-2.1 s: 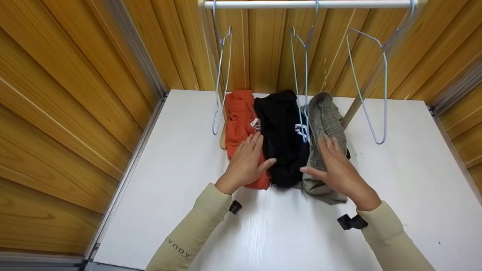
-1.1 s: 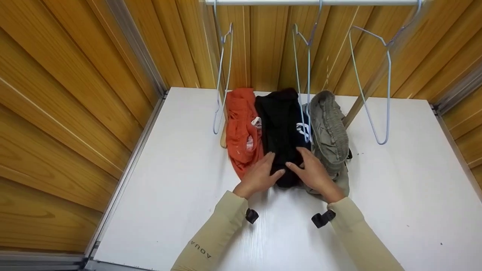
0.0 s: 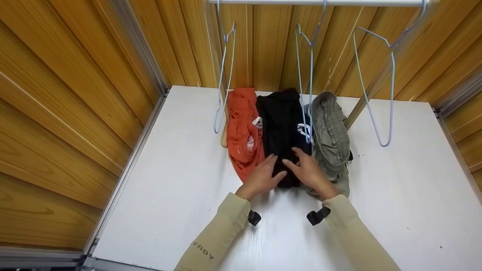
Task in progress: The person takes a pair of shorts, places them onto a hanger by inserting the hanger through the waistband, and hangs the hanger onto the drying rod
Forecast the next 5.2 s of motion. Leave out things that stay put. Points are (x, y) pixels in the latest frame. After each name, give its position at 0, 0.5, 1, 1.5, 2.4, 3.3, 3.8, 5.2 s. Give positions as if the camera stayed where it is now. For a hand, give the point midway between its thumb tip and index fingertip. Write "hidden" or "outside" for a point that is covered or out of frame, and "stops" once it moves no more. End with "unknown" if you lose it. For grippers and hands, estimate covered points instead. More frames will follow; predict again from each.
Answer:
orange shorts: (244, 133) (244, 133) (245, 136) (244, 138) (249, 143) (250, 139) (253, 142) (268, 146)
left hand: (285, 166) (267, 154) (258, 160) (264, 166) (272, 164) (258, 153) (249, 148) (246, 157)
right hand: (292, 156) (284, 152) (277, 156) (268, 154) (270, 156) (265, 159) (267, 169) (301, 150)

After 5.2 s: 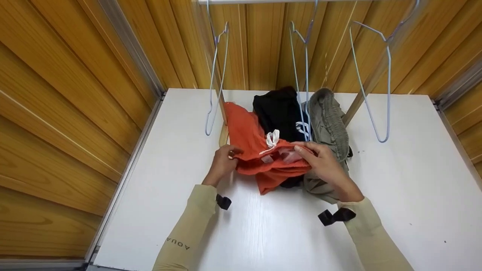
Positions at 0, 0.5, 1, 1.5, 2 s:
orange shorts: (260, 149) (263, 150) (265, 152) (267, 154) (270, 155)
left hand: (244, 158) (257, 163) (253, 154) (255, 151) (246, 141)
right hand: (299, 149) (306, 148) (299, 150) (306, 149) (311, 147)

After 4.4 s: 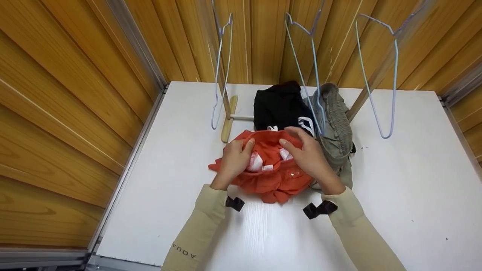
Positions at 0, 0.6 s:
right hand: (287, 137) (262, 120)

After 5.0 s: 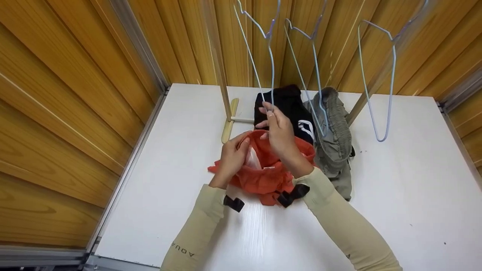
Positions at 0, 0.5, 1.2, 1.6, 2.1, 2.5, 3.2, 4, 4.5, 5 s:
light blue wire hanger: (264, 47) (275, 51) (278, 60) (284, 70) (288, 81) (297, 92) (311, 100) (323, 114) (323, 125) (327, 138)
right hand: (269, 109) (279, 116) (290, 125) (297, 133) (305, 141) (315, 147) (335, 156) (356, 166) (368, 172) (384, 175)

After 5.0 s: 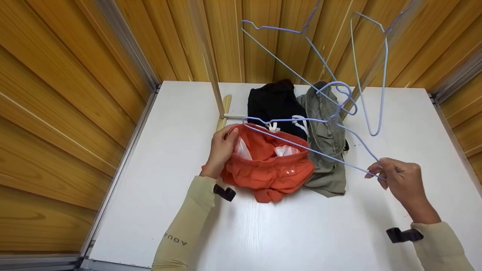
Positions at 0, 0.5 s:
light blue wire hanger: (320, 132) (311, 141)

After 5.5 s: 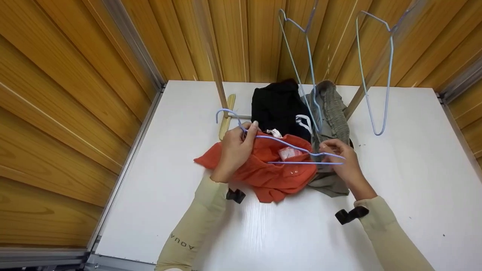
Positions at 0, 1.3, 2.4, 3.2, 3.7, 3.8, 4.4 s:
left hand: (262, 131) (258, 128) (253, 128) (254, 135) (258, 139) (259, 138) (265, 139)
right hand: (325, 147) (320, 150) (341, 148) (344, 147) (342, 148) (340, 148) (326, 149)

